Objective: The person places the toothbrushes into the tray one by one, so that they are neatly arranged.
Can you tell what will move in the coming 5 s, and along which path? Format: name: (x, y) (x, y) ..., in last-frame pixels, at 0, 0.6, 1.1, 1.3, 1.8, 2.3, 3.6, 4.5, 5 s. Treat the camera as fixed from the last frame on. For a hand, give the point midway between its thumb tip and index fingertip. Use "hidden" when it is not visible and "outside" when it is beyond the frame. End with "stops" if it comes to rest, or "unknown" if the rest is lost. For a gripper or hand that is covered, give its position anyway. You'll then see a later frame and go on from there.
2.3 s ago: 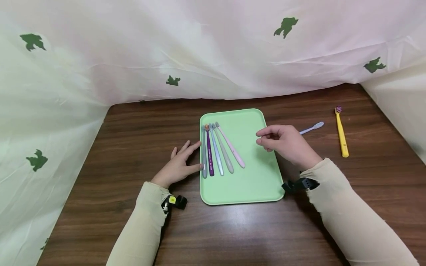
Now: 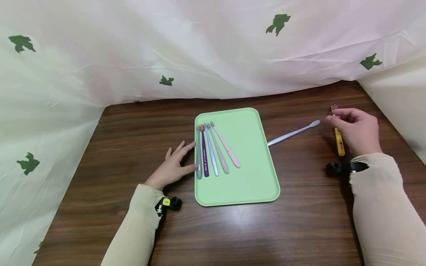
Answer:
yellow toothbrush: (337, 132) (337, 131) (338, 131) (337, 131) (336, 131) (337, 129) (323, 129) stops
right hand: (335, 114) (341, 120) (344, 126) (342, 127) (342, 127) (343, 126) (327, 125) (324, 126) (324, 127)

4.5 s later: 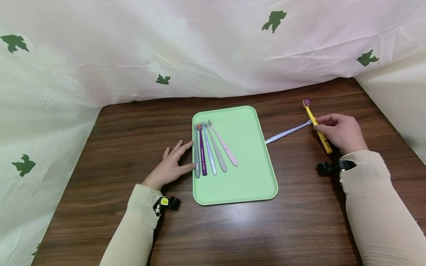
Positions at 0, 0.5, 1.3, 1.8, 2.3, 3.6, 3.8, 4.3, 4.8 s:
yellow toothbrush: (317, 127) (317, 128) (316, 126) (307, 126) (295, 127) (271, 135) (264, 137) (252, 139) (241, 134)
right hand: (321, 124) (321, 125) (320, 123) (311, 123) (300, 125) (273, 134) (267, 136) (255, 137) (243, 134)

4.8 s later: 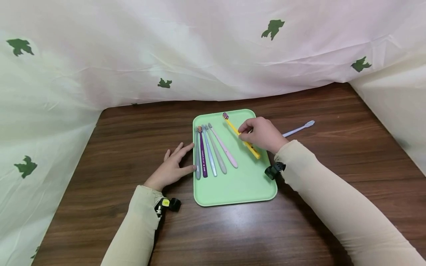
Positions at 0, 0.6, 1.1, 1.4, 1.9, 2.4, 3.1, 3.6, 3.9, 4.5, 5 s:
yellow toothbrush: (241, 136) (231, 139) (229, 141) stops
right hand: (243, 136) (233, 138) (230, 140) (230, 141) (228, 141) (227, 141) (230, 140) (239, 140) (245, 139) (258, 134) (269, 133)

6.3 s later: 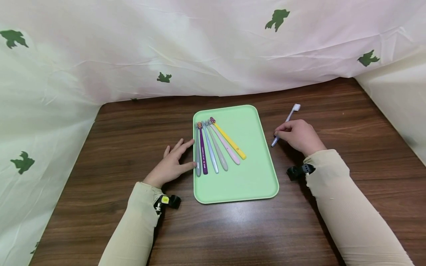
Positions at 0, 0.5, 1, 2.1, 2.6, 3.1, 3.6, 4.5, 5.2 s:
light blue toothbrush: (284, 125) (283, 126) (283, 126) (274, 124) (266, 125) (259, 128) (254, 130) (247, 129) (235, 133)
right hand: (280, 133) (285, 131) (287, 130) (281, 129) (275, 132) (268, 134) (263, 137) (255, 135) (243, 138)

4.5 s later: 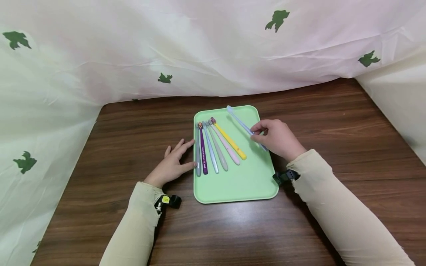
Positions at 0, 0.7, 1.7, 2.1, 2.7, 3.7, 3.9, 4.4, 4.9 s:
light blue toothbrush: (247, 129) (235, 133) (234, 135) (234, 135) (234, 135) (233, 135) (232, 135) (232, 135) hidden
right hand: (255, 136) (244, 138) (243, 141) (243, 140) (247, 143) stops

